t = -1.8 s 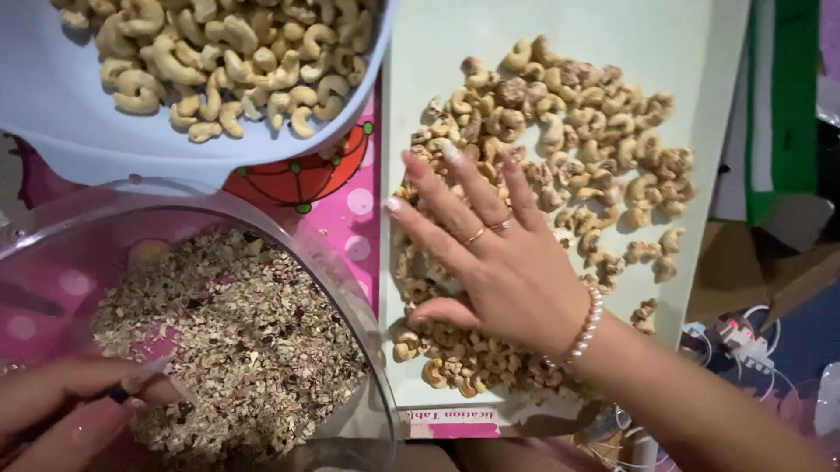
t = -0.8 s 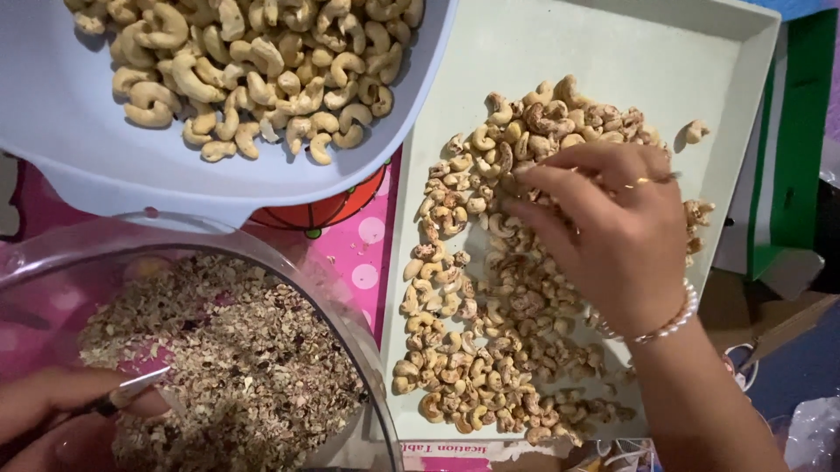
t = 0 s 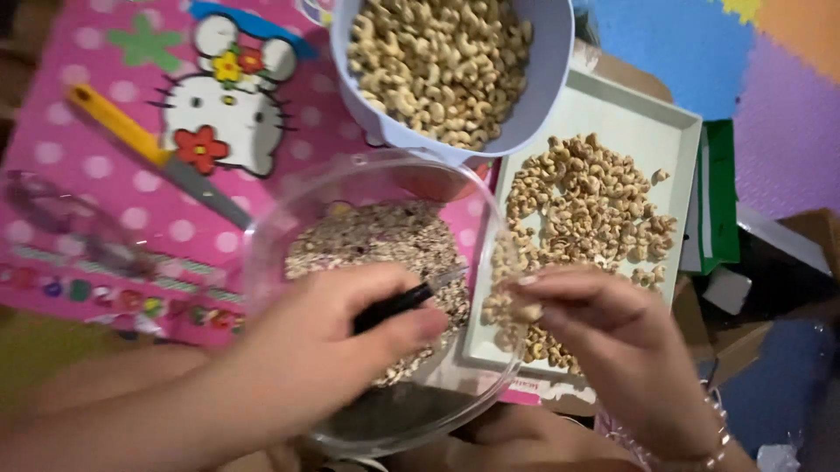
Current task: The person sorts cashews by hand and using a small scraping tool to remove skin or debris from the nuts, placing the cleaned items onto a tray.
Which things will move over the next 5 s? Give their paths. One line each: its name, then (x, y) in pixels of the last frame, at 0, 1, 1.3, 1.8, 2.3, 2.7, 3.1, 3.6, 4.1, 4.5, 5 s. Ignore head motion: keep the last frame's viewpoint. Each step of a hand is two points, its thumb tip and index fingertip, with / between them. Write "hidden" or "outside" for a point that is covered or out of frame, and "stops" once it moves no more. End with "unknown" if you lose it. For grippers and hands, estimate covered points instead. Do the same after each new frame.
small black-handled scraping knife: (409, 299) (387, 355) (432, 391) (432, 392) (424, 367) (421, 355) (425, 362) (418, 347) (424, 356) stops
cashew nut: (524, 311) (475, 368) (481, 377) (471, 389) (468, 368) (466, 352) (467, 360) (468, 350) stops
left hand: (445, 318)/(424, 344) (428, 374)/(416, 394) (423, 409)/(421, 409) (422, 402)/(413, 416) (420, 381)/(389, 400) (419, 373)/(396, 391) (418, 372)/(407, 395) (414, 361)/(411, 372) (419, 368)/(407, 390) (415, 366)/(406, 369) (418, 366)/(398, 382)
right hand: (538, 313)/(521, 290) (449, 411)/(479, 352) (452, 405)/(483, 372) (443, 401)/(462, 376) (440, 377)/(458, 349) (439, 378)/(467, 323) (437, 391)/(466, 330) (446, 383)/(476, 331) (449, 388)/(483, 339) (456, 382)/(481, 335) (455, 384)/(485, 339)

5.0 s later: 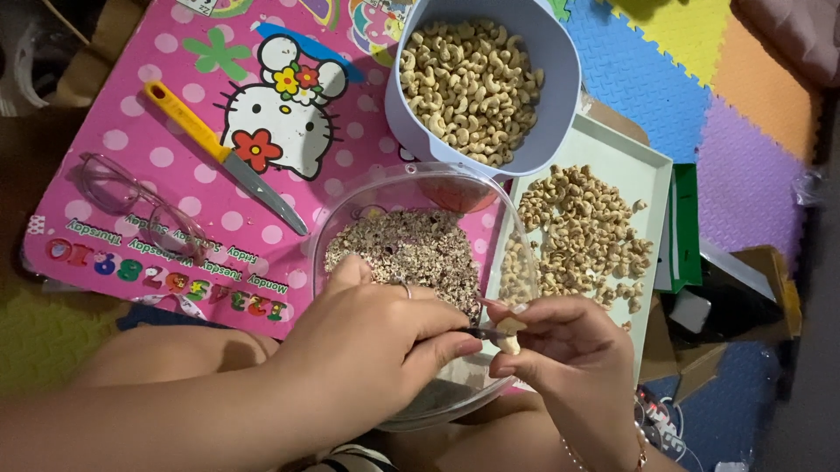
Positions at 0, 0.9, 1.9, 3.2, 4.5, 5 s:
small black-handled scraping knife: (474, 333) (436, 314) hidden (496, 371) (488, 351) (485, 354)
cashew nut: (509, 337) (516, 300) hidden (528, 360) (515, 343) (511, 346)
left hand: (476, 338)/(451, 355) (433, 329)/(414, 318) (349, 352)/(367, 347) (490, 384)/(485, 381) (483, 361)/(467, 358) (487, 360)/(447, 378)
right hand: (494, 362)/(521, 324) (500, 328)/(501, 284) (485, 219)/(485, 206) (533, 370)/(536, 351) (510, 362)/(523, 336) (507, 366)/(517, 334)

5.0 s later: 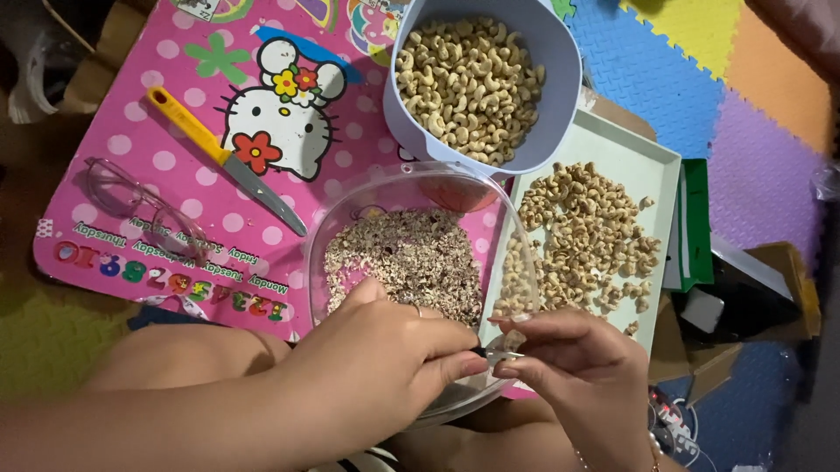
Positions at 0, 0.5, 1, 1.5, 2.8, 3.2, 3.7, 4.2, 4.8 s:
small black-handled scraping knife: (480, 353) (478, 352) (472, 362) (467, 361) (465, 360) (464, 361) (474, 350) stops
cashew nut: (508, 345) (503, 353) (492, 366) (485, 366) (483, 355) (484, 355) (492, 344) stops
left hand: (482, 359)/(442, 376) (462, 357)/(450, 358) (449, 363)/(437, 360) (447, 357)/(426, 365) (462, 370)/(424, 376) (456, 369)/(426, 370) (452, 346)/(437, 356) (469, 337)/(440, 342) (455, 350)/(442, 350)
right hand: (503, 365)/(514, 332) (495, 373)/(503, 336) (485, 393)/(487, 354) (482, 387)/(486, 360) (480, 376)/(489, 346) (479, 374)/(489, 343) (485, 368)/(493, 330) stops

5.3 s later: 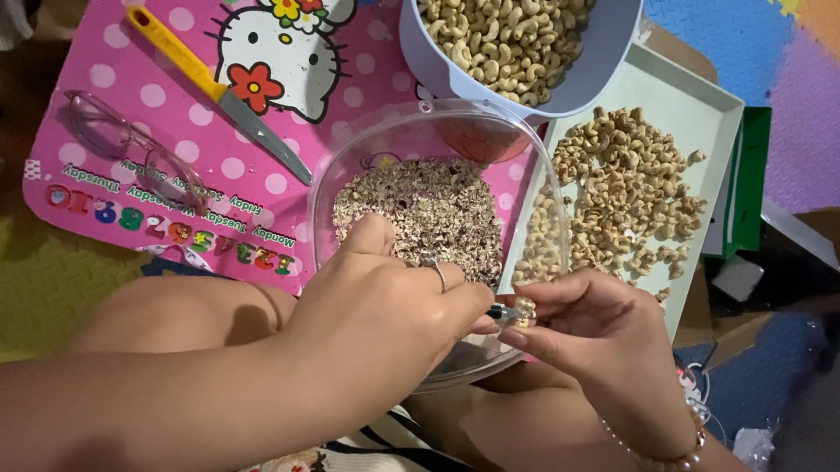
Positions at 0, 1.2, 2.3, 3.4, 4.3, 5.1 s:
small black-handled scraping knife: (496, 312) (500, 300) (494, 313) (480, 258) (503, 310) (489, 291)
left hand: (481, 306)/(454, 312) (493, 291)/(467, 292) (480, 309)/(461, 307) (509, 300)/(480, 300) (489, 315)/(460, 326) (485, 303)/(447, 323)
right hand: (513, 338)/(520, 301) (516, 339)/(525, 298) (516, 338)/(545, 257) (503, 328)/(535, 312) (524, 329)/(532, 315) (502, 332)/(513, 321)

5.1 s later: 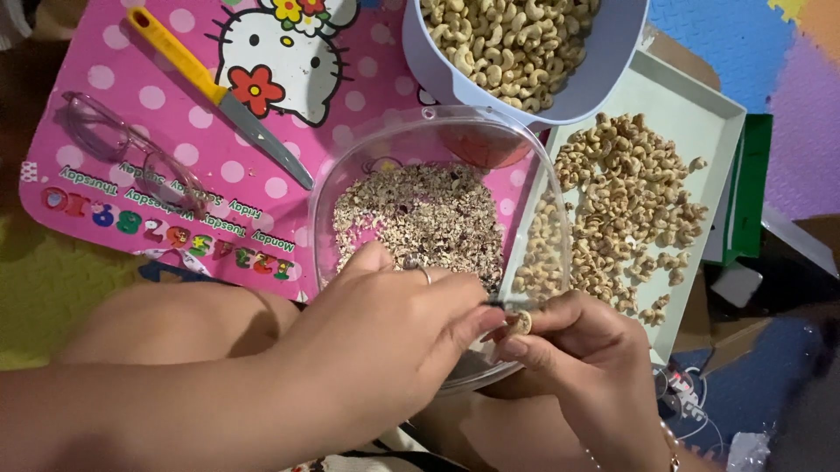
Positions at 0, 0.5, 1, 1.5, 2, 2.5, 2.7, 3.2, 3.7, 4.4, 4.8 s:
small black-handled scraping knife: (493, 305) (494, 317) (494, 321) (490, 290) (422, 322) (395, 290) (371, 252) (320, 220) (373, 228) (454, 241) (412, 358)
cashew nut: (520, 321) (521, 315) (524, 321) (514, 321) (526, 346) hidden hidden hidden hidden hidden hidden
cashew nut: hidden hidden hidden hidden hidden hidden hidden hidden (590, 248) (611, 281) (473, 377)
left hand: (490, 318)/(451, 338) (479, 320)/(449, 330) (488, 333)/(445, 348) (481, 308)/(457, 310) (444, 333)/(400, 354) (418, 310)/(436, 289) (386, 278)/(382, 228) (346, 215)/(349, 201) (312, 226)/(313, 211) (454, 272)/(460, 237) (457, 386)/(477, 350)
right hand: (505, 345)/(517, 335) (511, 340)/(522, 331) (514, 346)/(528, 337) (498, 341)/(513, 331) (509, 353)/(543, 365) (604, 164)/(641, 133) (719, 165)/(766, 122) (671, 304)/(682, 293) (593, 256)/(595, 244) (620, 303)/(601, 272) (483, 380)/(474, 362)

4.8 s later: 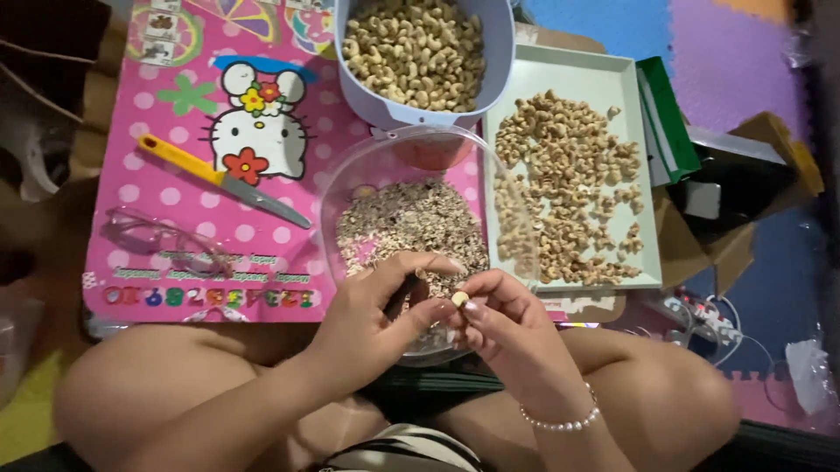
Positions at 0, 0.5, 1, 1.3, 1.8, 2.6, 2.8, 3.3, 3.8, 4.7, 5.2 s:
small black-handled scraping knife: (404, 291) (381, 282) (381, 276) (391, 273) (430, 282) (435, 273) (437, 270) (431, 277) (438, 271) (431, 272) (416, 281)
cashew nut: (459, 299) (425, 284) (433, 297) (432, 298) (448, 278) (456, 279) (459, 277) (457, 278) (465, 274) (457, 270) (441, 277)
left hand: (443, 299)/(451, 271) (417, 289)/(417, 273) (425, 293)/(416, 283) (430, 295)/(424, 284) (417, 282)/(421, 272) (425, 270)/(424, 264) (433, 274)/(426, 264) (421, 280)/(423, 273) (433, 274)/(429, 261) (423, 274)/(422, 267) (407, 284)/(406, 276)
right hand: (472, 304)/(463, 296) (437, 294)/(434, 281) (431, 312)/(430, 282) (432, 315)/(434, 287) (440, 293)/(453, 257) (452, 286)/(457, 264) (453, 283)/(461, 264) (455, 288)/(460, 264) (455, 282)/(466, 265) (456, 279)/(460, 255) (441, 284)/(443, 265)

